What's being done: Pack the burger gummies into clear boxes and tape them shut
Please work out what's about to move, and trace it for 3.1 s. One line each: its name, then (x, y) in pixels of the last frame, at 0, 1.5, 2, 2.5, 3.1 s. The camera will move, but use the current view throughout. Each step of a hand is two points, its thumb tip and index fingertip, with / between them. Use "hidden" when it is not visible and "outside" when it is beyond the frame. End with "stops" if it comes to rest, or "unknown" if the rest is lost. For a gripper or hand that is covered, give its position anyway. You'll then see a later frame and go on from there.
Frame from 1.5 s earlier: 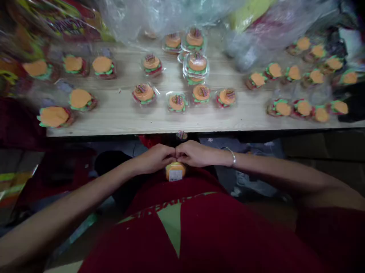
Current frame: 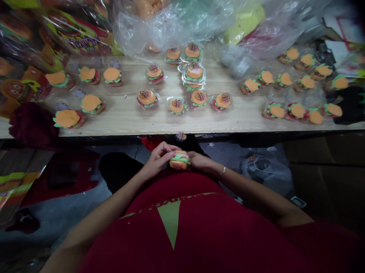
burger gummy in clear box: (180, 161) hidden hidden hidden (200, 160)
right hand: (180, 162)/(179, 162) outside outside outside/(364, 108) (207, 149)/(203, 144)

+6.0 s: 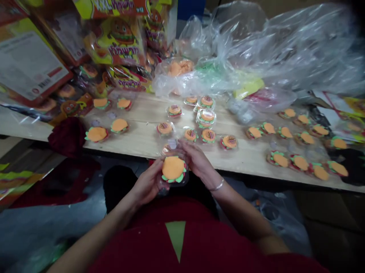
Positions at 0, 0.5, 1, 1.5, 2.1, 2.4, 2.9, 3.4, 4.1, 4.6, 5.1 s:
burger gummy in clear box: (173, 169) (163, 192) (173, 206) (176, 211) (167, 209) (176, 209) (184, 213) (185, 218) (191, 208) (189, 213) (194, 205)
left hand: (167, 161)/(171, 156) (164, 170)/(171, 168) (158, 191)/(168, 181) (169, 191)/(175, 186) (173, 181)/(172, 186) (174, 190)/(175, 192) (175, 199)/(178, 195) (177, 202)/(180, 204) (184, 196)/(182, 202) (180, 199)/(181, 206) (177, 197)/(175, 204)
right hand: (180, 145)/(178, 141) (180, 211)/(170, 181) (186, 193)/(180, 187) (185, 189)/(183, 192) (173, 187)/(176, 190) (181, 191)/(184, 195) (186, 195)/(187, 198) (179, 197)/(183, 201) (185, 192)/(185, 195) (184, 195)/(183, 196) (188, 191)/(188, 194)

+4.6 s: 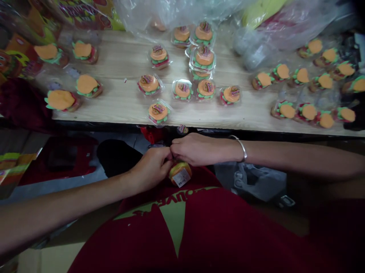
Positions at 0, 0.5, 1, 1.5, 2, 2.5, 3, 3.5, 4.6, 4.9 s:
burger gummy in clear box: (180, 174) (182, 168) (182, 164) (184, 166) (185, 162) (185, 169) (192, 157) (189, 158) hidden hidden
left hand: (173, 161)/(175, 167) (169, 159)/(168, 166) (173, 155)/(174, 159) (172, 158)/(171, 164) (175, 152)/(174, 158) (180, 154)/(182, 159) (187, 155)/(183, 153) (187, 147)/(185, 146) unknown
right hand: (178, 156)/(177, 158) (181, 153)/(182, 155) (186, 150)/(187, 153) (174, 154)/(177, 158) (187, 148)/(186, 154) (186, 153)/(186, 157) (184, 157)/(185, 158) (196, 151)/(193, 148) outside outside

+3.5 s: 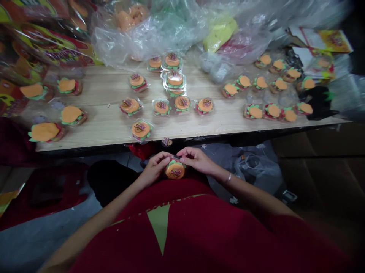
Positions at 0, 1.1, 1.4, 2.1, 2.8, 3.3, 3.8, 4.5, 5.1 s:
burger gummy in clear box: (175, 169) hidden hidden (206, 148) (202, 150) (189, 151) (171, 172) (172, 180) (172, 177)
right hand: (180, 162)/(178, 159) (328, 97)/(316, 99) (348, 92)/(348, 93) (341, 105)/(335, 106) (212, 137)/(202, 130) (196, 135)/(197, 137) (180, 159)/(177, 158) (173, 179)/(172, 177) (172, 165)/(171, 167)

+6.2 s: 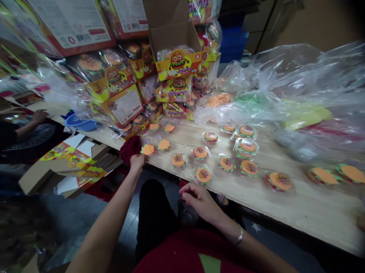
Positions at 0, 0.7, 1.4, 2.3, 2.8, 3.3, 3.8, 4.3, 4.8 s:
burger gummy in clear box: (148, 150) (163, 174) (194, 191) (192, 188) (192, 192) (195, 193) (197, 218) (198, 224) (199, 225)
left hand: (144, 151)/(143, 152) (157, 180)/(153, 181) (187, 182)/(192, 176) (187, 179)/(189, 174) (189, 182)/(192, 177) unknown
right hand: (184, 196)/(181, 195) (183, 182)/(181, 176) (207, 185)/(209, 167) (195, 188)/(196, 176) (199, 195)/(196, 175) (206, 198)/(203, 181) (206, 210)/(199, 204) (207, 215)/(199, 210) (207, 214)/(204, 213)

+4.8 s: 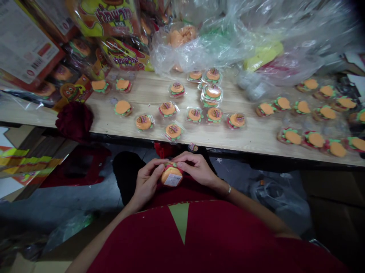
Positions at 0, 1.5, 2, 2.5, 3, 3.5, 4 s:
burger gummy in clear box: (172, 175) (187, 192) (191, 194) (192, 171) (194, 188) (193, 191) (189, 178)
left hand: (165, 167)/(169, 164) (178, 189)/(179, 191) (184, 185)/(183, 187) (181, 181)/(179, 182) (186, 186)/(186, 183) (187, 187)/(186, 187) (181, 172)/(178, 175)
right hand: (177, 165)/(174, 164) (194, 187)/(194, 187) (196, 187)/(196, 187) (201, 162)/(202, 167) (199, 182)/(192, 179) (193, 184)/(191, 186) (195, 170)/(194, 171)

